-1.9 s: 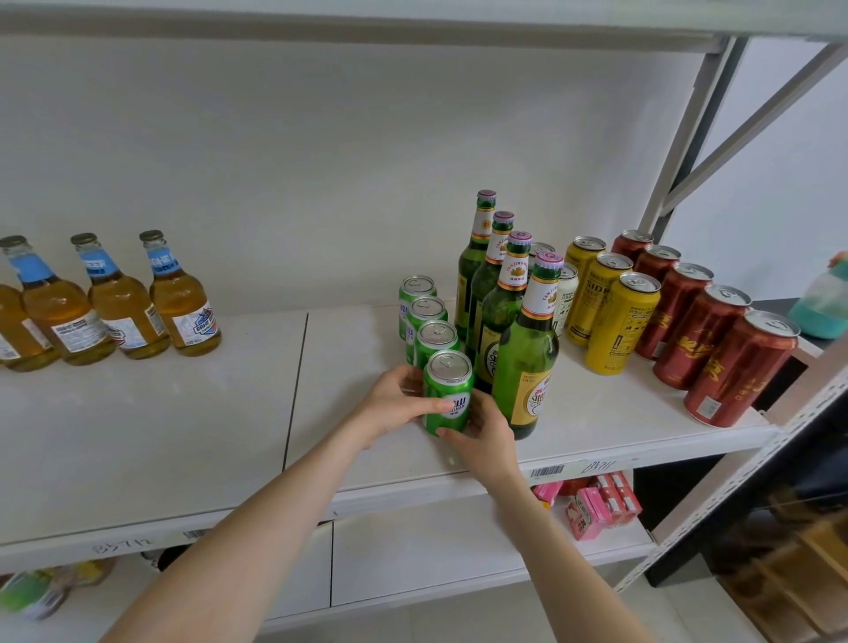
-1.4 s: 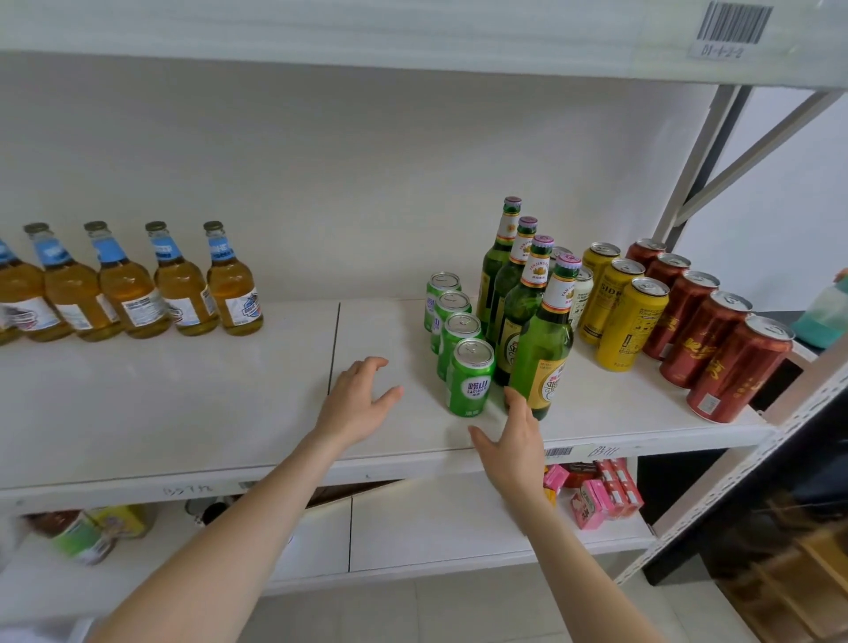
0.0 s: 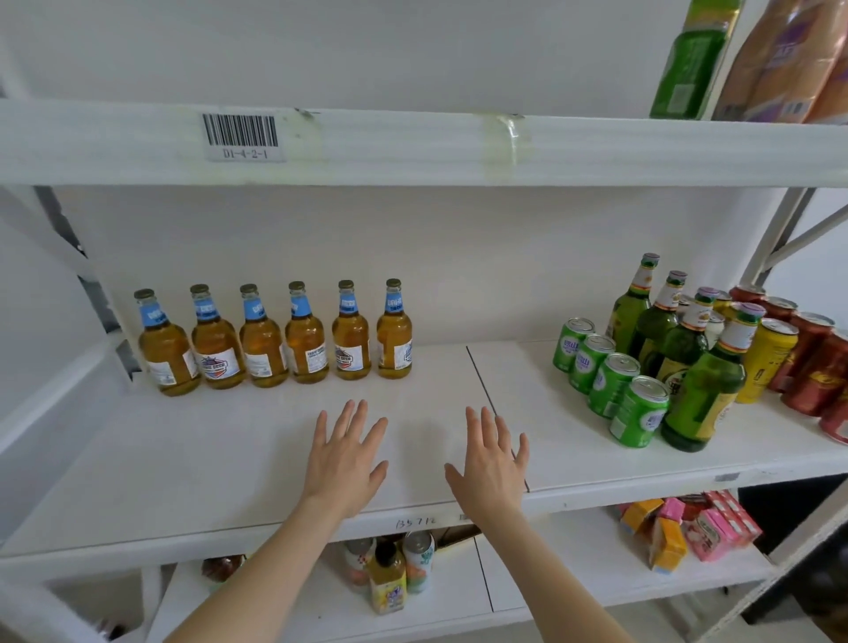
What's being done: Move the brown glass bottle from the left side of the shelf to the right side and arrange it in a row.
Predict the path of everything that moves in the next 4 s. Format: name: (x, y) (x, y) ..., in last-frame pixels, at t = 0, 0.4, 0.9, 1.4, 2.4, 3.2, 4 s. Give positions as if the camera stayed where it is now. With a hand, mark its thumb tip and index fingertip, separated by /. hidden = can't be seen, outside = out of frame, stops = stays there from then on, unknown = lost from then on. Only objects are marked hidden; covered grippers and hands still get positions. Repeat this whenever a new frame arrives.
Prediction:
brown glass bottle with blue neck label: (394, 337) (394, 337) (394, 337) (395, 336) (415, 390) (520, 430) (572, 374)
brown glass bottle with blue neck label: (350, 339) (350, 339) (350, 339) (353, 341) (340, 406) (444, 440) (512, 378)
left hand: (389, 454)/(384, 410) (366, 398)/(356, 359) (359, 332)/(333, 301) (359, 312)/(350, 302) (336, 353)/(330, 343) (451, 382)/(443, 373) (516, 338)/(507, 330)
right hand: (445, 454)/(475, 402) (408, 404)/(435, 361) (385, 353)/(416, 323) (378, 345)/(403, 324) (399, 396)/(422, 376) (499, 437)/(524, 409) (552, 383)/(570, 360)

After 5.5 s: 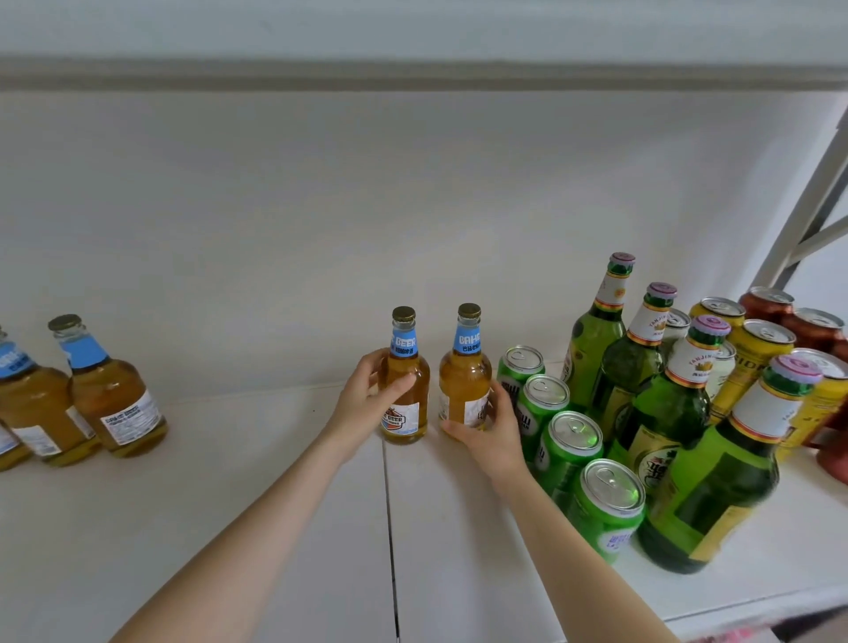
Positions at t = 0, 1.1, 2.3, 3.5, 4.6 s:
brown glass bottle with blue neck label: (40, 408) (40, 408) (40, 408) (40, 408) (63, 404)
left hand: (411, 375)/(395, 350) (422, 417)/(398, 383) (316, 545)/(314, 483) outside (44, 378)/(43, 354)
right hand: (440, 422)/(482, 375) (454, 407)/(484, 376) (422, 534)/(446, 456) outside/(35, 529) (93, 425)/(154, 376)

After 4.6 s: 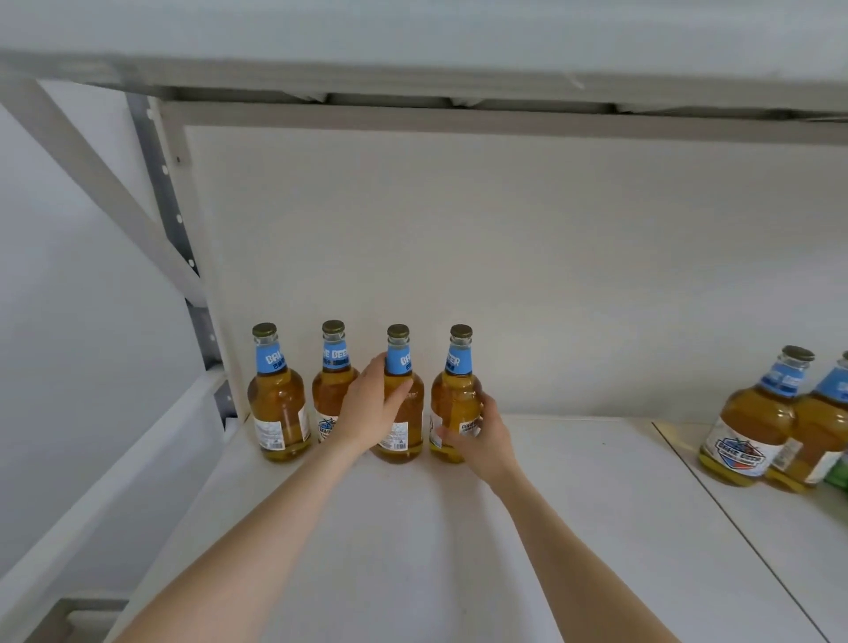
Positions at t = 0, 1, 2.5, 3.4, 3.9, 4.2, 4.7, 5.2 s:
brown glass bottle with blue neck label: (456, 403) (475, 441) outside outside outside outside outside outside
brown glass bottle with blue neck label: (400, 404) (391, 450) outside outside outside outside (843, 486) (846, 485)
left hand: (410, 378)/(395, 356) (394, 395)/(382, 380) (479, 580)/(461, 539) outside/(837, 552) outside outside (846, 437)/(823, 416) (843, 449)/(824, 426)
right hand: (434, 428)/(470, 388) (450, 452)/(481, 430) outside/(652, 638) outside outside outside outside (844, 512)/outside

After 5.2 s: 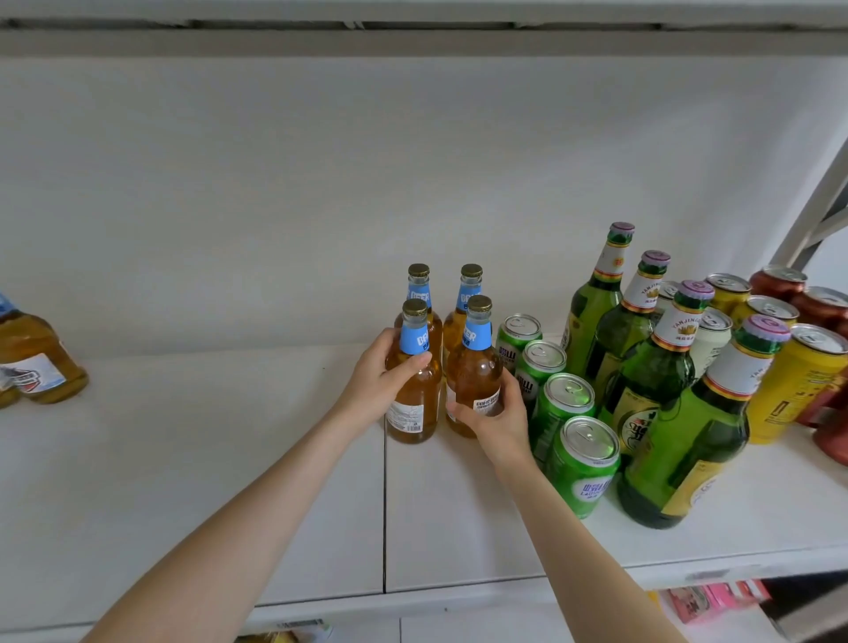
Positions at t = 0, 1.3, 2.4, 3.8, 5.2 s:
left hand: (427, 352)/(421, 334) (428, 413)/(400, 376) (342, 457)/(335, 408) outside outside
right hand: (445, 406)/(486, 364) (459, 404)/(490, 368) (433, 455)/(481, 404) (9, 436)/(52, 371) outside/(50, 344)

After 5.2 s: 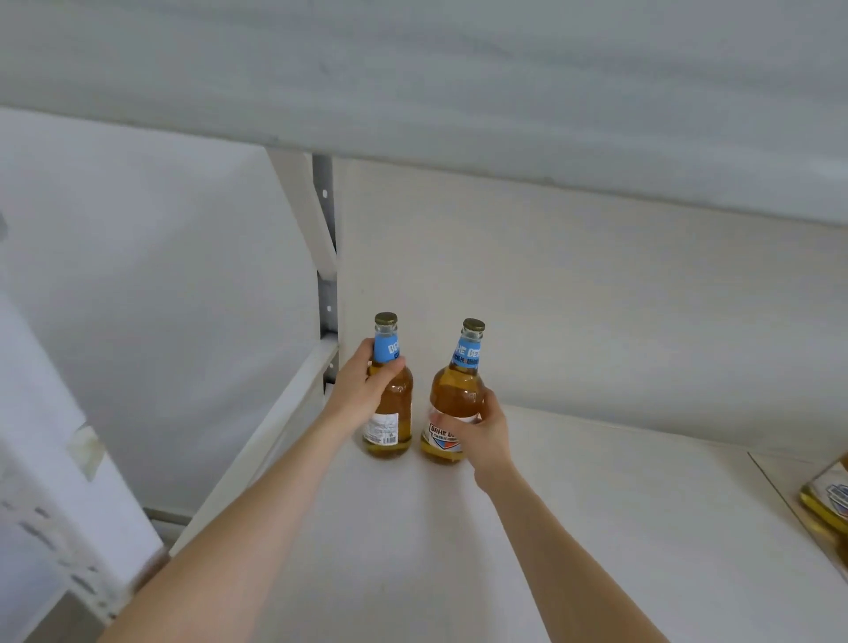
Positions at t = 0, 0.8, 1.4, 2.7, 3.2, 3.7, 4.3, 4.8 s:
brown glass bottle with blue neck label: (454, 400) (501, 515) outside outside outside outside outside outside
brown glass bottle with blue neck label: (388, 396) (365, 508) (438, 641) outside outside outside outside outside
left hand: (402, 357)/(393, 345) (376, 446)/(369, 427) (486, 588)/(472, 544) outside outside outside outside outside
right hand: (429, 417)/(462, 385) (467, 524)/(514, 490) outside/(639, 627) outside outside outside outside outside

